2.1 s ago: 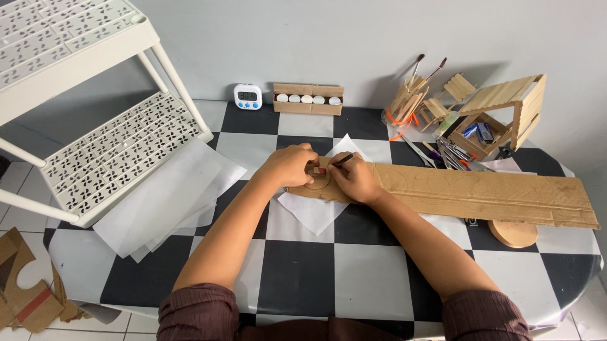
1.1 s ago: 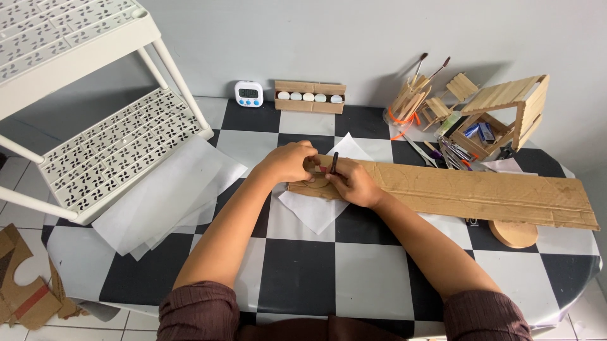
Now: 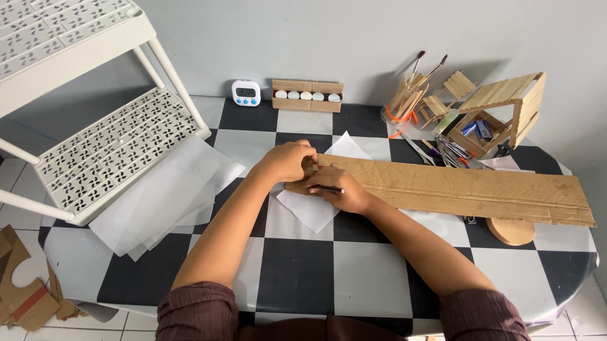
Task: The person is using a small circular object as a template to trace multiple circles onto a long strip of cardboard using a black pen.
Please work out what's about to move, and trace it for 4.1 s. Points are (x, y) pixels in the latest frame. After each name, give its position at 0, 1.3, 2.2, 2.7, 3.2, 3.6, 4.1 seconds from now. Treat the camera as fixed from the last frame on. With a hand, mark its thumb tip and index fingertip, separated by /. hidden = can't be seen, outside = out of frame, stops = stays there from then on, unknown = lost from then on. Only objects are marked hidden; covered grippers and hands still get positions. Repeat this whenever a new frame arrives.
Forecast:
black pen: (327, 189) (359, 138) (294, 158) (297, 147) (313, 138) (325, 136) (327, 139)
left hand: (292, 173)/(311, 169) (331, 194)/(327, 181) (333, 203)/(328, 203) (334, 196)/(326, 192) (332, 195)/(327, 185) (330, 197)/(327, 181) (331, 194)/(327, 179)
right hand: (307, 190)/(305, 186) (342, 146)/(334, 146) (293, 172)/(300, 178) (293, 164)/(290, 165) (307, 151)/(303, 151) (319, 148)/(317, 150) (327, 155)/(330, 162)

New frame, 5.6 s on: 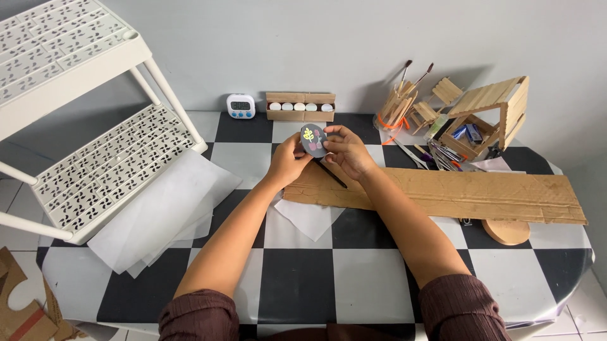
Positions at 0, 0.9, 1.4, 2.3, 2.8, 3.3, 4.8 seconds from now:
black pen: (330, 172) (330, 172) (330, 172) (330, 172) (330, 172) (330, 172) (412, 143)
round cardboard disc with a black painted face: (314, 140) (316, 138) (351, 113) (349, 110) stops
left hand: (315, 153)/(310, 134) (308, 142)/(307, 137) (298, 138)/(302, 135) (299, 142)/(303, 139) (301, 143)/(305, 141) (301, 144)/(305, 141) (307, 156)/(314, 150)
right hand: (324, 145)/(325, 131) (328, 139)/(331, 135) (365, 121)/(366, 119) (362, 125)/(364, 118) (348, 135)/(346, 128) (341, 135)/(345, 123) (423, 145)/(416, 146)

